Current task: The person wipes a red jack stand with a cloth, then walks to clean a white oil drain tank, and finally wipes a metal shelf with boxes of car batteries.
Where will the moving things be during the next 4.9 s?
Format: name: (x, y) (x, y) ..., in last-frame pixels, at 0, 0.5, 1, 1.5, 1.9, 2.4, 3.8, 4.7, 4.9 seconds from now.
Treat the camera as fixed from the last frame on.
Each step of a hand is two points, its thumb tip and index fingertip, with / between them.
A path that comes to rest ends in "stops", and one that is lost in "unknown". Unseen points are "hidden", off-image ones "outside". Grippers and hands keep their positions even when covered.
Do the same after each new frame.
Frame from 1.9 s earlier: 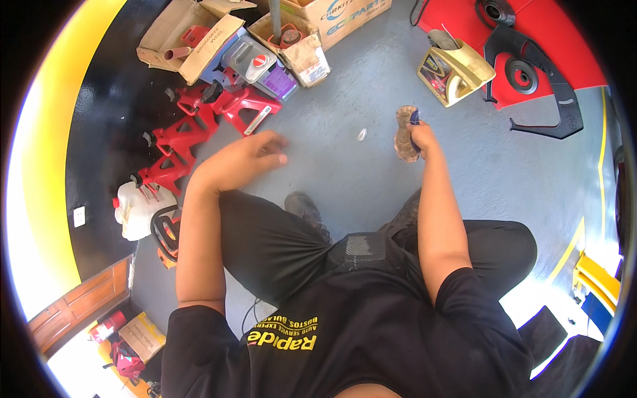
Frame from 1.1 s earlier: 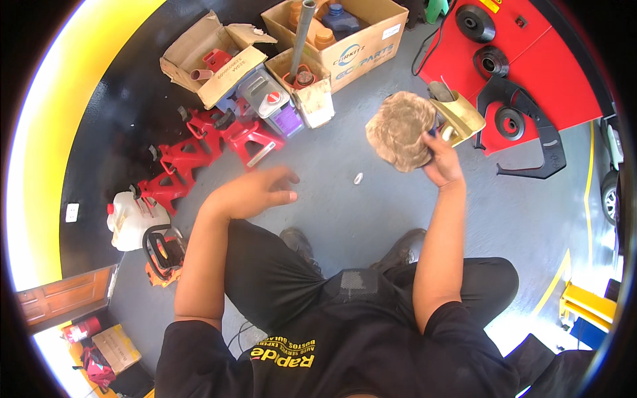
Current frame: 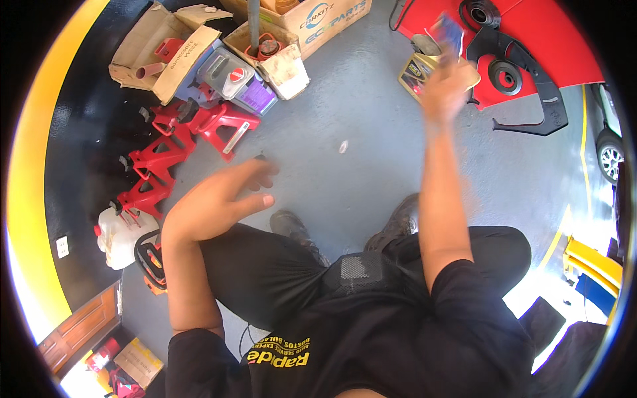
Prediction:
round navy and tan cleaning cloth: (447, 36) (395, 137) (414, 78) (388, 95) (334, 149) (363, 149) (440, 68) (434, 78) (434, 80)
left hand: (269, 198)/(270, 171) (267, 189)/(271, 167) (268, 188)/(270, 168) (265, 193)/(267, 178) (263, 183)/(264, 170) (294, 202)/(288, 177) (345, 123)/(345, 112) (308, 244)/(304, 236) (307, 213)/(300, 209)
right hand: (428, 71)/(437, 59) (400, 123)/(399, 128) (452, 70)/(423, 53) (404, 87)/(374, 77) (329, 147)/(337, 130) (364, 128)/(356, 138) (446, 95)/(450, 54) (441, 102)/(442, 62) (442, 104)/(442, 64)

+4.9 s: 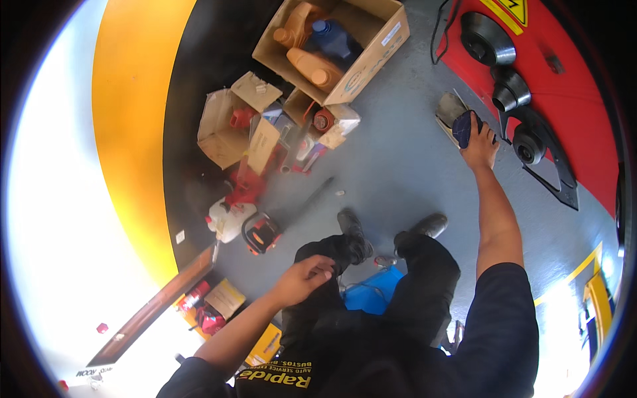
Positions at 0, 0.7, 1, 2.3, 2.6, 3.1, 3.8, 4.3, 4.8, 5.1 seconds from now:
round navy and tan cleaning cloth: (463, 128) (469, 136) (477, 183) (561, 342) (574, 356) (546, 360) hidden hidden hidden hidden
left hand: (327, 277)/(330, 267) (316, 284)/(327, 283) (308, 282)/(316, 275) (441, 203)/(437, 184) (489, 205)/(478, 192) (612, 205)/(601, 193) unknown
right hand: (467, 151)/(474, 112) (474, 158)/(477, 121) (470, 191)/(477, 167) (570, 343)/(569, 331) (579, 358)/(581, 347) (553, 352)/(553, 353) unknown

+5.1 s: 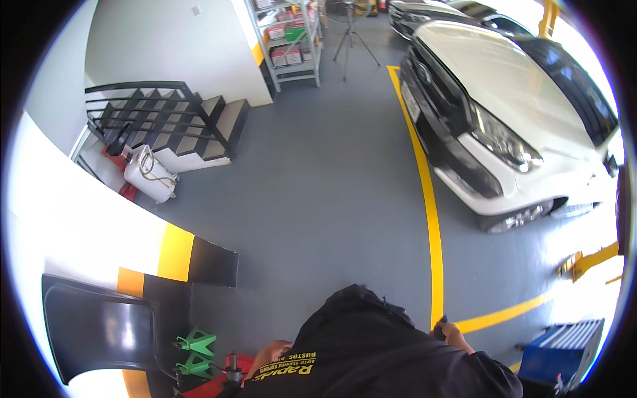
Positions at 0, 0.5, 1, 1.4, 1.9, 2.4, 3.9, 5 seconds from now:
round navy and tan cleaning cloth: (440, 327) (386, 159) (391, 135) (378, 113) (344, 89) (280, 81) (155, 182) (141, 196)
left hand: (284, 337)/(287, 334) (279, 284)/(281, 286) (245, 204)/(247, 209) (278, 189)/(279, 196) (265, 158)/(267, 163) (280, 185)/(284, 190) (154, 184)/(158, 189) (135, 198)/(139, 193)
right hand: (437, 318)/(436, 324) (392, 142)/(383, 149) (389, 129)/(392, 131) (377, 103)/(380, 112) (342, 76)/(345, 85) (275, 75)/(278, 82) (146, 177)/(151, 184) (160, 161)/(162, 164)

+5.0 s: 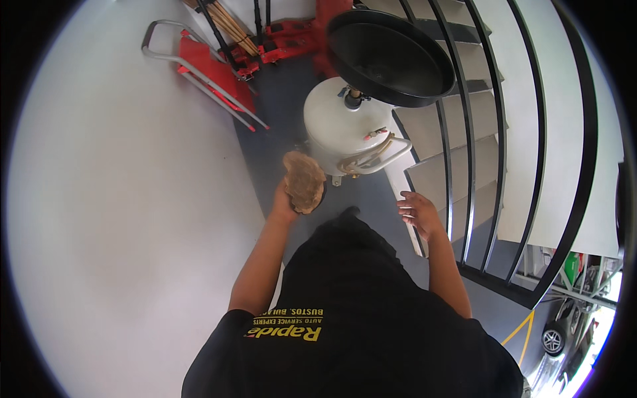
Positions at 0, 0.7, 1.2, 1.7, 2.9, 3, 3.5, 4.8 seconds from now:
round navy and tan cleaning cloth: (304, 182) (362, 140) (358, 147) (352, 132) (376, 112) (375, 112) (362, 121) (369, 169)
left hand: (287, 170)/(305, 165) (350, 142)/(356, 130) (356, 146)/(368, 132) (352, 141)/(367, 132) (386, 116)/(390, 115) (385, 117)/(390, 116) (358, 134)/(371, 129) (369, 160)/(378, 165)
right hand: (407, 196)/(400, 194) (377, 197)/(373, 196) (347, 216)/(343, 217) (390, 162)/(401, 172) (380, 164)/(380, 168) (380, 164)/(380, 168) (383, 166)/(382, 171) (396, 165)/(393, 173)

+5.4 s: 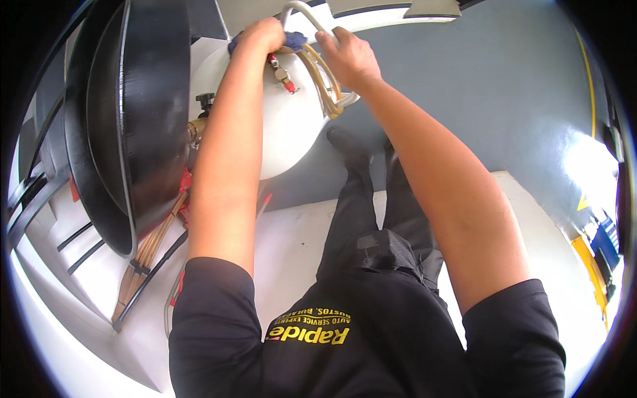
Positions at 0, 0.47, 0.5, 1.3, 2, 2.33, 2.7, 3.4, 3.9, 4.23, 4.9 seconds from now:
round navy and tan cleaning cloth: (269, 42) (294, 46) (294, 46) (249, 147) (216, 107) (248, 146) (205, 127) (217, 138) (226, 146) (271, 131) (240, 60)
left hand: (280, 40)/(276, 40) (326, 73)/(323, 62) (327, 75)/(324, 64) (274, 139)/(244, 133) (218, 93)/(202, 96) (250, 133)/(228, 135) (216, 84)/(197, 83) (190, 117)/(186, 113) (231, 139)/(208, 138) (291, 122)/(264, 105) (233, 43)/(227, 42)
right hand: (318, 35)/(334, 46) (322, 29)/(334, 39) (322, 28)/(334, 39) (341, 15)/(352, 27) (372, 5)/(385, 14) (375, 5)/(386, 10) (378, 17)/(387, 26) (320, 24)/(341, 35) (315, 22)/(332, 33) stops

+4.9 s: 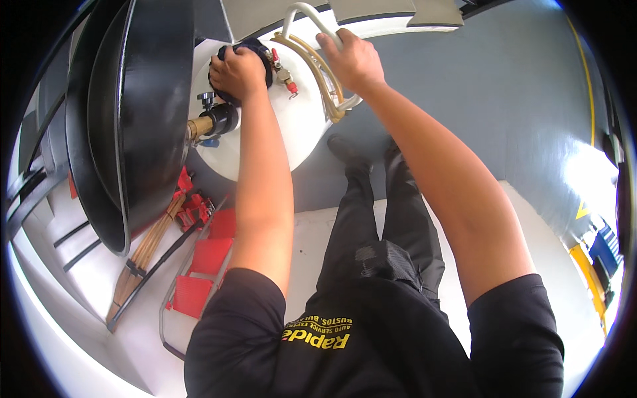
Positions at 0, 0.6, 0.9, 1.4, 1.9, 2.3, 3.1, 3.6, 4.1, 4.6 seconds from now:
round navy and tan cleaning cloth: (244, 68) (243, 61) (249, 58) (279, 58) (305, 83) (310, 112) (356, 146) (362, 161) (350, 107) (355, 77)
left hand: (238, 50)/(232, 49) (259, 35)/(252, 34) (263, 29)/(257, 28) (300, 43)/(291, 38) (330, 106)/(324, 83) (331, 133)/(337, 113) (318, 128)/(341, 124) (321, 129)/(349, 119) (321, 119)/(326, 112) (319, 119)/(328, 115)
right hand: (319, 36)/(336, 49) (327, 34)/(337, 49) (327, 34)/(336, 51) (329, 33)/(335, 43) (326, 35)/(332, 41) (328, 32)/(335, 36) (382, 130)/(358, 137) (370, 146)/(346, 151) (349, 117)/(356, 102) (349, 79)/(361, 57)

